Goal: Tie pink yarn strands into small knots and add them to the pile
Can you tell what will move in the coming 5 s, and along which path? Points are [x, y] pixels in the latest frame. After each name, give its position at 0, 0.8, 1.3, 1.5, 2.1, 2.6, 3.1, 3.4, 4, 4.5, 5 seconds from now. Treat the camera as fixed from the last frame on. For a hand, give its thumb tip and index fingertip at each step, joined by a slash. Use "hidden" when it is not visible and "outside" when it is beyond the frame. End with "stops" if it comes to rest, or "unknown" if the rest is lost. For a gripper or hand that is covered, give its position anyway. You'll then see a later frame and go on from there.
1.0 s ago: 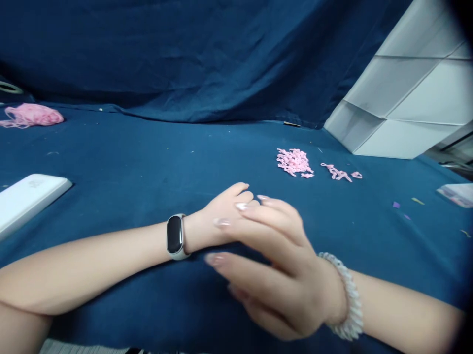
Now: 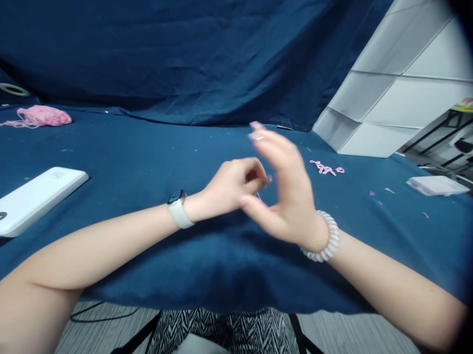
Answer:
pink yarn strand: hidden [248, 171] [247, 190] [245, 198] [234, 211] [234, 209] [237, 210] [249, 201] [252, 200] stops
left hand: [268, 180]/[264, 183] [244, 155]/[242, 161] [242, 161]/[241, 164] [250, 168]/[244, 173] [255, 181]/[248, 188] [247, 178]/[246, 181] [247, 179]/[248, 179] [252, 183]/[249, 182] [256, 185]/[253, 187] [265, 195]/[259, 195] [267, 194]/[254, 193]
right hand: [235, 200]/[240, 145] [254, 180]/[253, 192] [255, 190]/[248, 201] [255, 194]/[253, 207] [264, 184]/[260, 192] [246, 229]/[250, 215] [254, 214]/[254, 221] [267, 188]/[268, 197] [269, 187]/[271, 194] [263, 189]/[266, 197] [262, 190]/[265, 197]

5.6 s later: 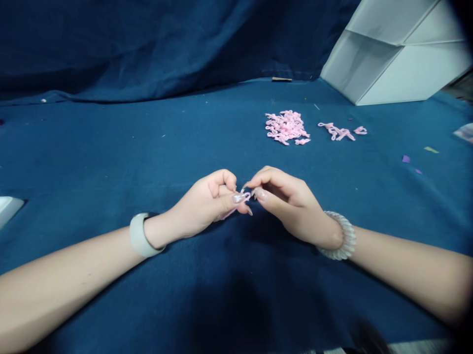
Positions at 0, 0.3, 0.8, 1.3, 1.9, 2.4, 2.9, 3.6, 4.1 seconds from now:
pink yarn strand: [242, 201] [238, 205] [248, 193] [242, 208] [246, 203] [248, 199] [243, 194] [230, 201] [235, 207]
left hand: [250, 197]/[231, 192] [252, 194]/[236, 188] [245, 184]/[242, 185] [246, 183]/[236, 181] [248, 190]/[246, 177] [255, 201]/[251, 209] [245, 186]/[242, 196] [233, 173]/[231, 182] [244, 182]/[239, 191]
right hand: [255, 193]/[249, 194] [248, 193]/[249, 202] [263, 173]/[260, 182] [252, 185]/[246, 184] [244, 194]/[244, 206] [247, 191]/[254, 205] [254, 181]/[247, 170] [258, 187]/[248, 183] [250, 177]/[244, 177]

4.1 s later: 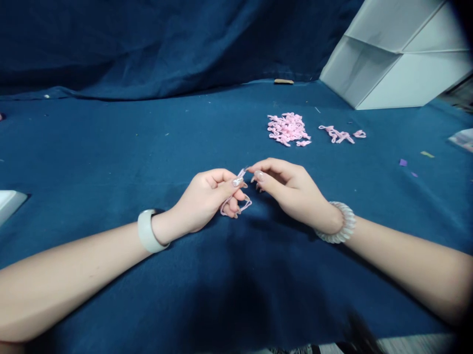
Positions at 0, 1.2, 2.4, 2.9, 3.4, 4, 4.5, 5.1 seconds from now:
pink yarn strand: [238, 205] [247, 193] [248, 204] [249, 195] [245, 190] [225, 187] [229, 190] [237, 206]
left hand: [248, 180]/[242, 189] [251, 188]/[246, 199] [257, 192]/[243, 207] [257, 190]/[247, 200] [252, 188]/[244, 198] [228, 163]/[231, 169] [224, 163]/[227, 168] [246, 182]/[242, 192]
right hand: [253, 176]/[247, 176] [246, 185]/[234, 183] [246, 189]/[246, 193] [253, 175]/[253, 179] [266, 155]/[271, 167] [239, 209]/[235, 208] [253, 183]/[263, 194] [254, 195]/[256, 198]

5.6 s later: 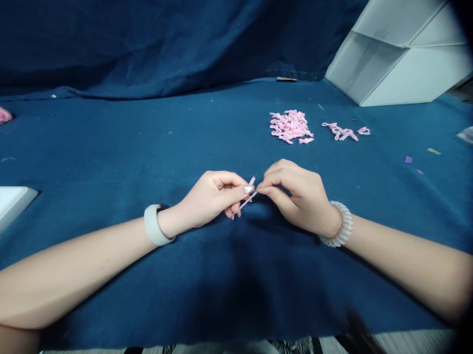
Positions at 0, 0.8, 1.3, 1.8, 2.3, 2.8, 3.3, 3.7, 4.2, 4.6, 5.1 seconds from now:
left hand: [254, 189]/[249, 199] [259, 201]/[253, 206] [260, 200]/[251, 211] [262, 201]/[253, 210] [259, 200]/[254, 207] [258, 195]/[251, 208] [258, 195]/[252, 206] [258, 193]/[253, 205] [256, 193]/[249, 203] [264, 207]/[252, 215] [265, 203]/[251, 211]
right hand: [263, 186]/[261, 193] [260, 189]/[259, 190] [251, 201]/[240, 192] [257, 189]/[252, 198] [265, 174]/[269, 180] [262, 191]/[264, 189] [260, 189]/[261, 189] [261, 185]/[260, 186] [263, 183]/[254, 159] [251, 206]/[232, 188] [252, 202]/[252, 198]

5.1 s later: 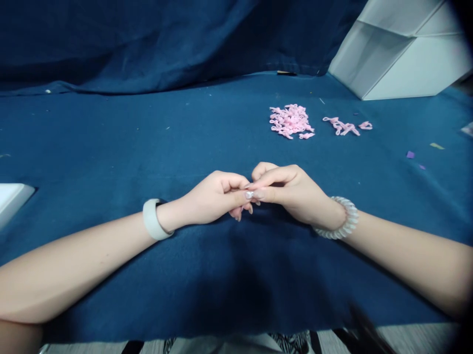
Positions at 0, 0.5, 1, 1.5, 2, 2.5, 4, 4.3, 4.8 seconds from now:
pink yarn strand: [252, 191] [253, 190] [255, 183] [256, 190] [255, 183] [256, 178] [257, 183] [251, 175] [253, 176]
left hand: [264, 200]/[250, 207] [258, 194]/[256, 199] [253, 188]/[257, 178] [259, 202]/[261, 203] [259, 195]/[255, 200] [246, 188]/[250, 194] [253, 203]/[255, 204] [252, 188]/[250, 188] [251, 181]/[249, 179]
right hand: [251, 198]/[250, 194] [252, 186]/[253, 190] [262, 171]/[263, 173] [254, 180]/[256, 183] [258, 171]/[258, 174] [263, 163]/[264, 169] [257, 181]/[260, 190] [256, 180]/[258, 187] [258, 176]/[257, 180]

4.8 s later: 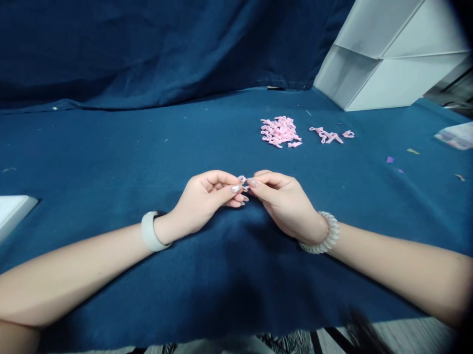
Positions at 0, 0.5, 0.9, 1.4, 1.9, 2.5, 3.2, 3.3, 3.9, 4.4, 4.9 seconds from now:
pink yarn strand: [243, 183] [240, 184] [238, 182] [241, 178] [240, 183] [245, 190] [248, 211] [249, 214] [247, 199] [244, 185] [243, 188]
left hand: [241, 188]/[240, 186] [239, 188]/[236, 183] [238, 184]/[233, 179] [244, 187]/[240, 181] [247, 190]/[229, 186] [250, 193]/[248, 191] [257, 214]/[250, 216] [256, 214]/[248, 216] [251, 199]/[242, 200] [246, 188]/[238, 191] [245, 186]/[237, 190]
right hand: [247, 183]/[247, 186] [249, 182]/[250, 187] [243, 185]/[247, 192] [244, 184]/[249, 191] [248, 183]/[250, 188] [243, 193]/[244, 190] [242, 217]/[226, 174] [241, 205]/[230, 169] [245, 192]/[252, 211] [244, 184]/[250, 195] [246, 191]/[252, 196]

